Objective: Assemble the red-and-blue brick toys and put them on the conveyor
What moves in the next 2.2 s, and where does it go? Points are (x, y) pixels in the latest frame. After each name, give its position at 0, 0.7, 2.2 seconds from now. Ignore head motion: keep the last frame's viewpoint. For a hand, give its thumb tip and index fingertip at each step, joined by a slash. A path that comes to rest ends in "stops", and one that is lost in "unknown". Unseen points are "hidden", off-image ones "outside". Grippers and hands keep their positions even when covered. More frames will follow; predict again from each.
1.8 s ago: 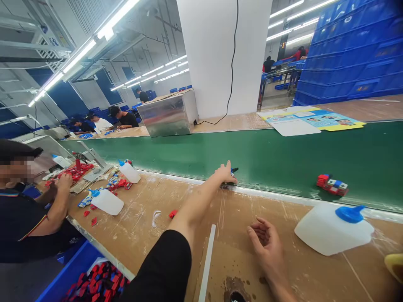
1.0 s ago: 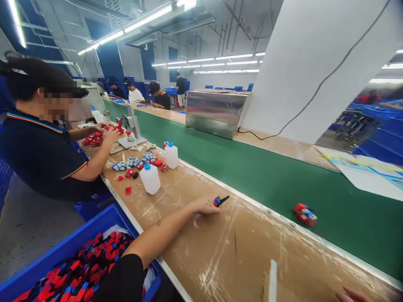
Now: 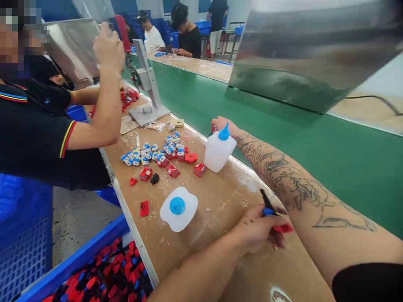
red-and-blue piece with black strap: (274, 218) (373, 301) hidden
left hand: (290, 225)/(285, 217) outside/(356, 272) unknown

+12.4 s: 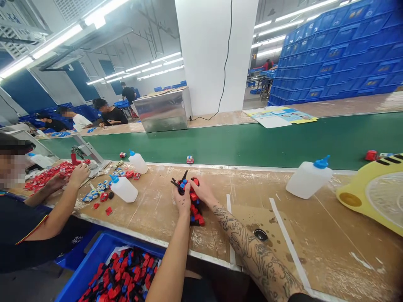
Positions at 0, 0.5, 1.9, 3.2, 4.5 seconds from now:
bunch of red-and-blue strap pieces: (192, 197) (193, 204) (198, 203) stops
right hand: (189, 180)/(188, 180) (191, 178)/(190, 179) outside/(132, 280) unknown

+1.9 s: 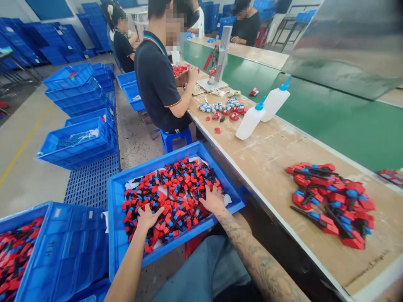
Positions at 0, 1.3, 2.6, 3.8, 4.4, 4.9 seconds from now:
bunch of red-and-blue strap pieces: hidden (183, 205) (183, 205) (184, 203) (183, 203) (174, 175)

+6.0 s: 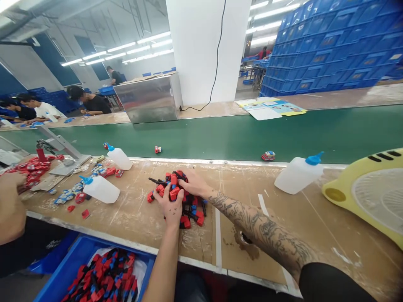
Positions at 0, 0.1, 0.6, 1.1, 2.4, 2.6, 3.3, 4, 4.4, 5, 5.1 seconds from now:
red, white and blue toy body: (268, 156) (268, 156) (268, 156) hidden (260, 186) (260, 185) (270, 189) (272, 192) (269, 195) (268, 191) (269, 186)
red-and-blue piece with black strap: hidden hidden hidden hidden outside outside hidden hidden hidden outside (396, 186)
left hand: (180, 189)/(171, 183) (186, 190)/(179, 185) (185, 194)/(186, 188) (175, 191)/(175, 182) (241, 208)/(247, 195) (242, 210)/(243, 203) (247, 242)/(267, 246) (250, 237)/(262, 234) (257, 199)/(247, 183) (271, 194)/(258, 180) (269, 186)/(256, 171)
right hand: (179, 180)/(176, 173) (185, 180)/(182, 172) (246, 148)/(247, 144) (244, 152)/(244, 152) (282, 189)/(272, 180) (286, 187)/(273, 178) (298, 192)/(284, 184) (290, 197)/(278, 185) (279, 200)/(269, 187) (264, 196)/(268, 182) (264, 194)/(276, 178)

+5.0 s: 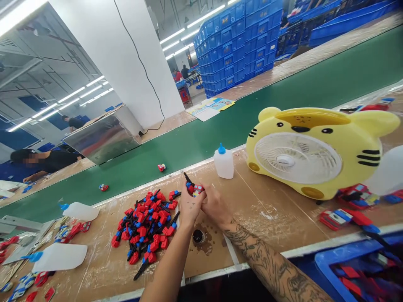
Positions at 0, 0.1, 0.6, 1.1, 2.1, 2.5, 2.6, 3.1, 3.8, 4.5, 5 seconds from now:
red, white and blue toy body: (199, 190) (201, 184) (195, 168) (190, 155) stops
red-and-blue piece with black strap: (190, 186) (193, 178) (190, 149) (195, 160) stops
red, white and blue toy body: (162, 168) (162, 168) (162, 168) (162, 168) (190, 198) (204, 219) (208, 219) (210, 229) (187, 216) (185, 177) (184, 163)
red-and-blue piece with black strap: hidden hidden hidden hidden (167, 201) (186, 247) (191, 246) (192, 239) (179, 211) (186, 154) (188, 156)
left hand: (204, 191)/(195, 182) (204, 183)/(194, 174) (194, 159)/(189, 152) (178, 186)/(180, 179) (169, 208)/(173, 197) (182, 245)/(194, 239) (185, 247)/(201, 247) (189, 242)/(200, 238) (181, 218)/(181, 205) (190, 165)/(186, 155) (192, 164)/(187, 157)
right hand: (198, 195)/(197, 182) (199, 193)/(202, 176) (198, 195)/(197, 184) (189, 180)/(188, 173) (195, 186)/(190, 187) (206, 225)/(206, 204) (209, 225)/(210, 207) (208, 242)/(210, 216) (187, 226)/(190, 207) (192, 184)/(194, 173) (194, 186)/(194, 180)

